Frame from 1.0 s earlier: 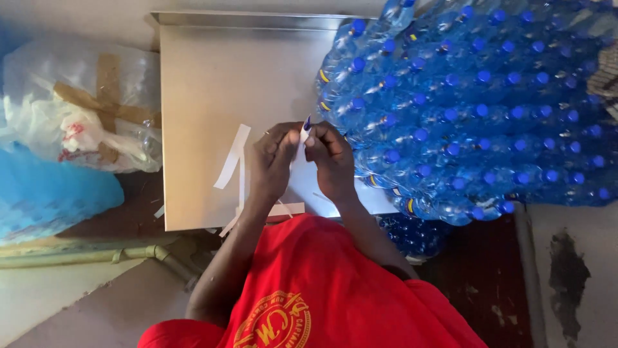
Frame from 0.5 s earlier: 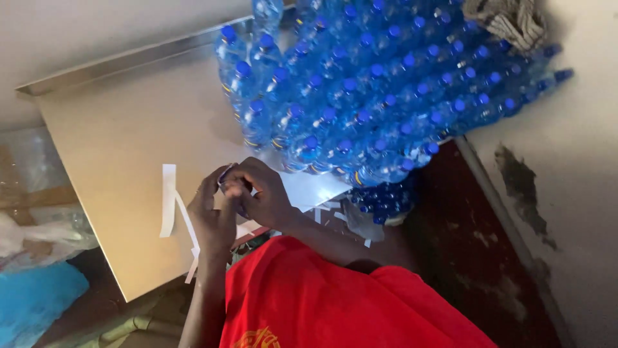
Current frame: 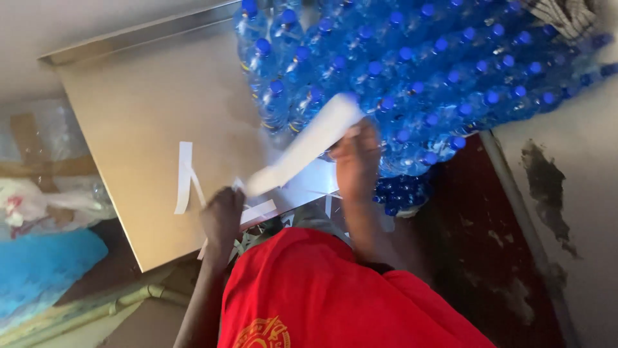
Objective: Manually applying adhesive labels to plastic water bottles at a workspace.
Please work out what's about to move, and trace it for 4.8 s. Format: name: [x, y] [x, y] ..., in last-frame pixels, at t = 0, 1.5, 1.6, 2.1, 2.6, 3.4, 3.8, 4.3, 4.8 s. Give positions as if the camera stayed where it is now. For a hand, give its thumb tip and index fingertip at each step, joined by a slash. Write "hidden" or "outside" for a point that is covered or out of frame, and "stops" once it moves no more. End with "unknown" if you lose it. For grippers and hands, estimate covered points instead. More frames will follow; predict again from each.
purple adhesive label: [238, 187] [137, 110] [229, 161] [369, 93] [312, 69] [182, 137] [207, 163] [212, 164] [206, 166]
clear water bottle with blue cap: outside outside outside outside [280, 2] [192, 139] stops
left hand: [239, 191]/[235, 204] [179, 139]/[175, 138] [234, 142]/[232, 139] outside [276, 21]/outside [219, 154]/[187, 149] [190, 165]/[189, 170] [188, 161]/[189, 169] [189, 168]/[191, 170]
right hand: [343, 129]/[345, 125] [289, 191]/[298, 160] [266, 176]/[272, 143] [406, 93]/[418, 92] [348, 55]/[346, 65] [208, 120]/[216, 130] [230, 142]/[234, 147] [241, 147]/[244, 150] [218, 148]/[223, 153]

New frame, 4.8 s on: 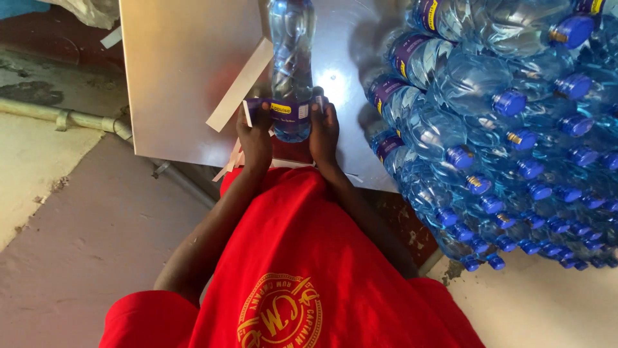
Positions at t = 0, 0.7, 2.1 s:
purple adhesive label: [285, 109] [272, 105] [310, 203]
clear water bottle with blue cap: [291, 66] [272, 67] [340, 183]
left hand: [264, 100]/[263, 99] [256, 100]/[259, 98] [306, 230]/[324, 163]
right hand: [313, 101]/[311, 102] [293, 95]/[284, 82] [327, 208]/[338, 168]

